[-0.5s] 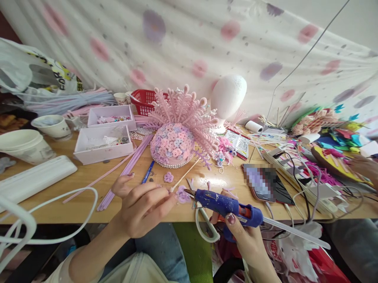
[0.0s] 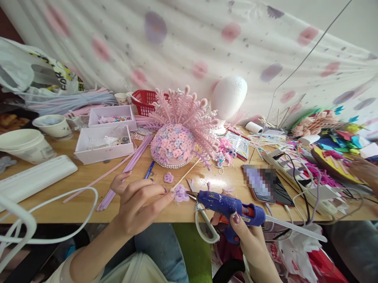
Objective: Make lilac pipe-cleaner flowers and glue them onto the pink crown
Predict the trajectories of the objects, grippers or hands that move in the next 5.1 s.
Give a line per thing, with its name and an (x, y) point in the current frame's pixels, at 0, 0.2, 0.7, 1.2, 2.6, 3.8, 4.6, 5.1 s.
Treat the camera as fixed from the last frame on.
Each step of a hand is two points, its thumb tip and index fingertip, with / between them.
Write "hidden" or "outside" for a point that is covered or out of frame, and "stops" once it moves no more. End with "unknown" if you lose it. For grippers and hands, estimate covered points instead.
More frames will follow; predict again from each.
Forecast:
blue hot glue gun: (230, 210) (231, 211) (232, 212) (232, 211) (248, 187) (244, 189) (239, 190) (243, 190)
left hand: (165, 190)/(172, 197) (165, 190)/(174, 195) (169, 188)/(176, 198) (167, 188)/(176, 198) (168, 164)/(169, 166) (167, 160)/(154, 139) (165, 160)/(162, 132) (165, 177)/(167, 181)
right hand: (227, 212)/(214, 219) (229, 214)/(212, 220) (226, 217)/(218, 219) (226, 215)/(217, 218) (255, 180)/(243, 185) (248, 182)/(238, 184) (244, 180)/(237, 180) (249, 183)/(237, 189)

